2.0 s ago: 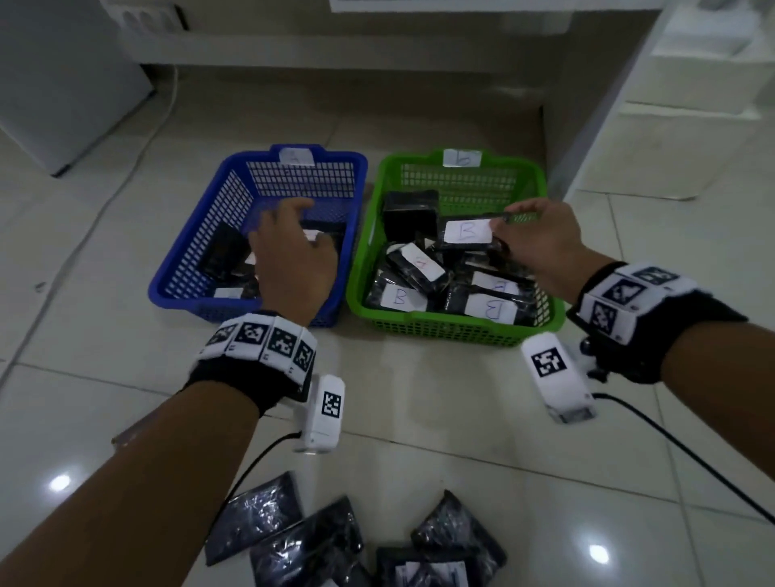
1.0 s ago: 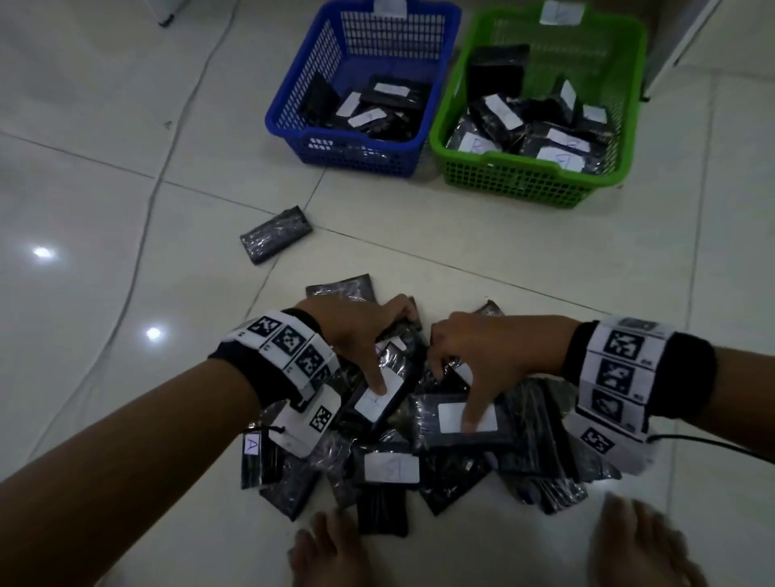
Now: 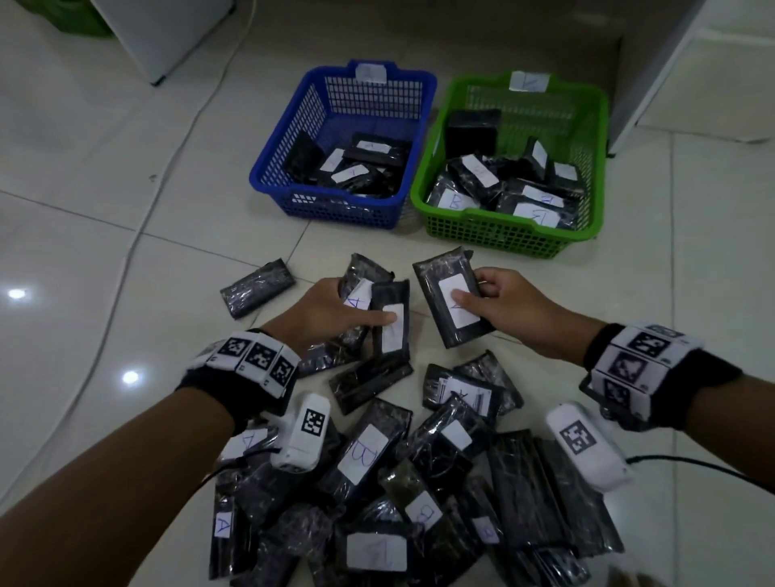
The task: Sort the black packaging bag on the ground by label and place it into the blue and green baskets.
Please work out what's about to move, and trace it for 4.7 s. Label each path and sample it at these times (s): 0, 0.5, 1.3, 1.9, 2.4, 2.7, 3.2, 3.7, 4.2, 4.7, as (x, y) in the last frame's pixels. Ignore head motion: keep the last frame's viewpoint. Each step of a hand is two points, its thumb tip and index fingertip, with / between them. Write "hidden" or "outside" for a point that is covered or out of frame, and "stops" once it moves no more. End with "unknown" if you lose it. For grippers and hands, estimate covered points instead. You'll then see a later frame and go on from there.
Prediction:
wide black bag labeled A: (453, 298) (428, 227) (375, 170) (384, 174) hidden hidden hidden hidden hidden hidden
black bag labeled A: (361, 287) (348, 248) (339, 165) stops
black bag with white label: (391, 321) (410, 326) (410, 326) (416, 302) (447, 168) (499, 113) (502, 129) (504, 145) stops
black bag with barcode label A: (463, 393) (463, 393) (463, 393) (466, 389) (530, 137) (583, 102) (406, 122) (383, 164) stops
long black bag labeled B: (369, 381) (369, 381) (369, 381) (369, 381) (369, 381) (369, 381) (369, 381) (369, 381) (362, 348) (383, 286)
small black bag labeled B: (494, 378) (494, 378) (494, 378) (494, 378) (494, 378) (494, 378) (494, 378) (494, 378) (471, 326) (452, 278)
left hand: (392, 315)/(373, 312) (346, 236)/(350, 228) (332, 168)/(322, 142) (412, 304)/(406, 305) (429, 168)/(420, 150) (485, 113)/(474, 102) (356, 162)/(362, 149) (402, 348)/(376, 319) (381, 341)/(376, 320) (365, 267)/(370, 255)
right hand: (456, 294)/(453, 289) (440, 223)/(432, 219) (395, 174)/(396, 165) (441, 385)/(463, 374) (556, 124)/(552, 127) (616, 103)/(608, 108) (430, 119)/(426, 124) (440, 258)/(440, 254) (463, 337)/(458, 313) (462, 267)/(451, 255)

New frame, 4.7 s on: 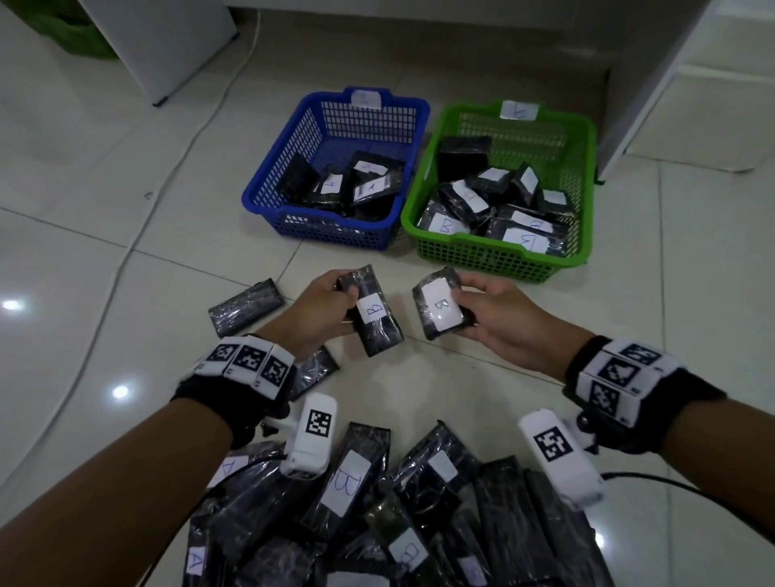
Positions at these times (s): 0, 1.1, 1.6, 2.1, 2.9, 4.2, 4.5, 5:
small black bag labeled B: (441, 303) (540, 185) (536, 182) (536, 182) (536, 182) hidden hidden hidden
black bag labeled A: (312, 369) (312, 369) (301, 373) (292, 360) (329, 187) (343, 195) stops
large black bag labeled B: (346, 482) (346, 482) (346, 482) (353, 480) (424, 238) (526, 189) stops
pair of black bags labeled A: (434, 467) (434, 467) (434, 467) (434, 467) (434, 467) (436, 448) (425, 422) (396, 349)
black bag labeled B: (512, 514) (512, 514) (512, 514) hidden hidden (504, 511) (499, 508) (471, 346)
left hand: (354, 290)/(359, 278) (459, 170)/(463, 150) (325, 384)/(313, 341) (277, 341)/(282, 361) (313, 196)/(316, 176) (448, 461)/(435, 430) (433, 417)/(428, 393) (396, 328)/(390, 322)
right hand: (450, 292)/(441, 279) (527, 182)/(523, 177) (370, 383)/(362, 367) (357, 490)/(344, 455) (430, 242)/(435, 235) (504, 511)/(490, 459) (497, 488)/(484, 451) (484, 333)/(489, 316)

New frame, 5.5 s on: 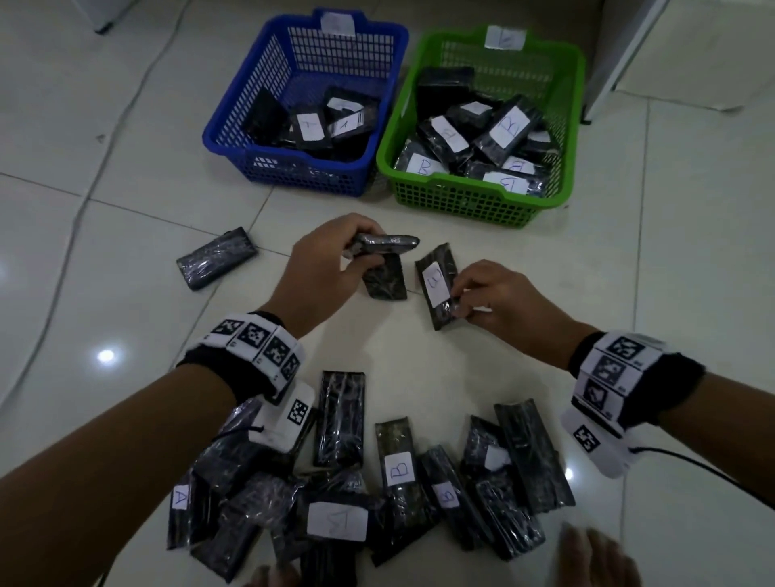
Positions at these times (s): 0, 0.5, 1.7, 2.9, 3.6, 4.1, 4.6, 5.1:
pair of black bags labeled A: (384, 260) (396, 316) (371, 301) (316, 135) (315, 90) stops
black bag labeled B: (437, 286) (438, 291) (432, 290) (471, 123) hidden hidden hidden hidden
black bag labeled A: (210, 415) (210, 415) (210, 415) (210, 415) (210, 415) (210, 415) (199, 424) (153, 435)
long black bag labeled A: (237, 432) (237, 432) (237, 432) (237, 432) (237, 432) (237, 432) (218, 412) (216, 346)
left hand: (376, 259)/(379, 237) (389, 332)/(387, 328) (366, 288)/(336, 279) (331, 127)/(302, 123) (315, 83)/(300, 56) (220, 356)/(233, 339) (170, 447)/(172, 427) (146, 453)/(157, 455)
right hand: (464, 315)/(463, 317) (464, 331)/(464, 331) (422, 306)/(451, 286) (477, 134)/(497, 126) (473, 48)/(476, 37) (270, 359)/(251, 339) (250, 411)/(240, 386) (234, 327)/(234, 331)

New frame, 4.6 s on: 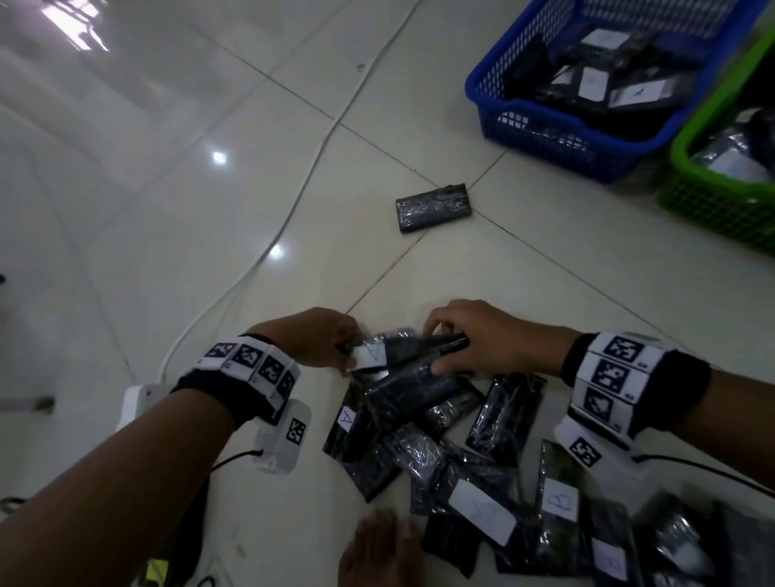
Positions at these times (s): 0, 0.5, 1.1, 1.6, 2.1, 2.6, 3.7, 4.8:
black bag labeled A: (373, 353) (345, 349) (471, 207) (537, 94) (545, 61) hidden (549, 75) (549, 75)
long black bag labeled A: (414, 361) (428, 297) (594, 210) (647, 110) (596, 80) hidden (582, 91) (582, 91)
narrow black bag labeled A: (346, 422) (346, 422) (346, 422) (346, 422) (346, 422) (346, 422) (502, 211) (656, 60)
black bag labeled B: (409, 395) (409, 395) (409, 395) (409, 395) (409, 395) (390, 382) (584, 201) hidden
left hand: (350, 363)/(353, 346) (341, 362)/(340, 365) (460, 232)/(462, 220) (523, 90)/(512, 93) (501, 106)/(515, 71) (361, 422)/(350, 368) (512, 236)/(494, 191) (487, 339)/(486, 305)
right hand: (432, 369)/(426, 340) (439, 284)/(436, 287) (621, 181)/(573, 203) (665, 99)/(658, 99) (611, 69)/(635, 43) (407, 405)/(389, 359) (600, 197)/(581, 203) (538, 368)/(520, 332)

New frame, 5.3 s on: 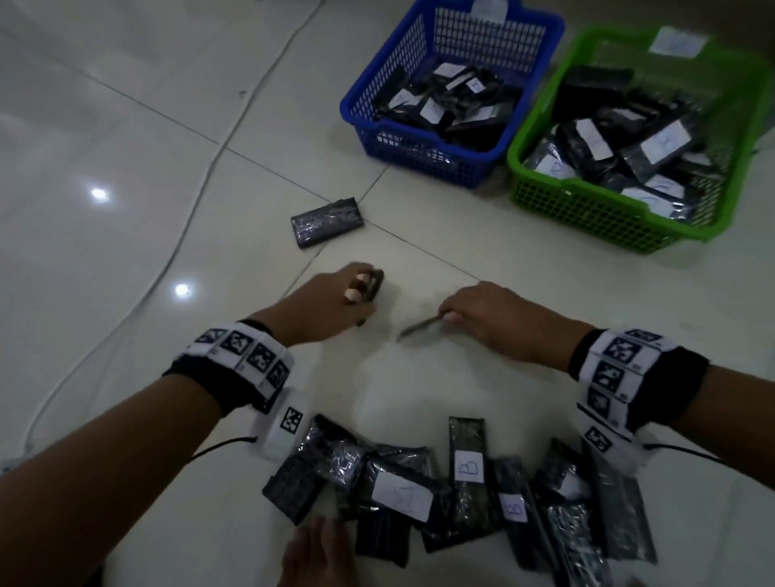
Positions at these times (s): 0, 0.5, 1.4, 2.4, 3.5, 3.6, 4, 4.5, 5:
small black bag labeled A: (369, 292) (405, 252) (398, 94) (398, 94) (398, 94) (398, 94) hidden hidden hidden
glossy black bag with white label: (424, 324) (478, 261) (475, 86) stops
shiny black bag with barcode label A: (327, 223) (327, 223) hidden (245, 284) (399, 244) (397, 208) (388, 54) hidden hidden
small shiny black bag labeled A: (332, 453) (332, 453) hidden (325, 464) (440, 290) (434, 286) (453, 86) (433, 111) (433, 111)
long black bag labeled A: (294, 487) (294, 487) (294, 487) (294, 487) (294, 487) (294, 487) (294, 487) (294, 487) (305, 462)
left hand: (373, 310)/(374, 280) (393, 249)/(401, 231) (368, 109)/(372, 78) (257, 297)/(250, 281) (390, 243)/(385, 233) (379, 208)/(377, 201) (379, 73)/(370, 49) (344, 241)/(351, 231) (330, 470)/(318, 419)
right hand: (444, 315)/(449, 322) (494, 262)/(474, 273) (470, 110)/(473, 99) (322, 484)/(306, 438) (424, 308)/(455, 284) (426, 298)/(446, 279) (448, 86)/(470, 79) (427, 165)/(428, 149) (400, 409)/(387, 390)

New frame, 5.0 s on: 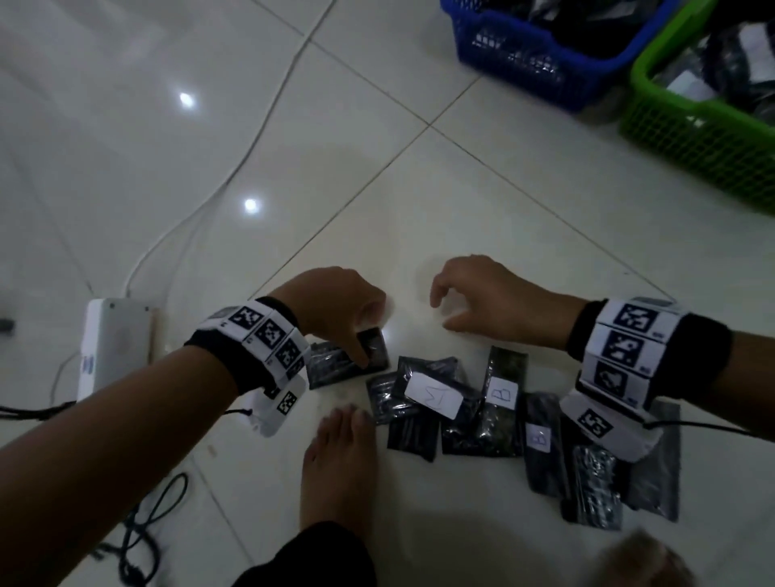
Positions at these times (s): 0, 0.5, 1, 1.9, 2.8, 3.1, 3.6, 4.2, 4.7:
long black bag labeled A: (346, 358) (383, 300) (422, 270) outside outside stops
narrow olive-black bag labeled B: (501, 393) (501, 392) (501, 303) outside outside stops
black bag with large white label: (434, 395) (434, 395) (434, 395) (434, 395) (434, 395) (429, 375) (445, 356) (670, 74) outside
slim black bag with small B label: (541, 441) (541, 441) (541, 441) (541, 441) (541, 441) (541, 441) (540, 447) (743, 138) outside
left hand: (369, 366)/(365, 321) (408, 304)/(408, 281) (406, 288)/(429, 237) outside (518, 224)/(532, 205) (454, 387)/(458, 341) (476, 353)/(462, 344) (627, 59)/(639, 48) outside
right hand: (445, 326)/(436, 307) (521, 387)/(478, 354) (533, 293)/(526, 272) outside/(739, 3) (720, 53)/(725, 29) (520, 320)/(513, 297) (532, 412)/(530, 396) outside outside

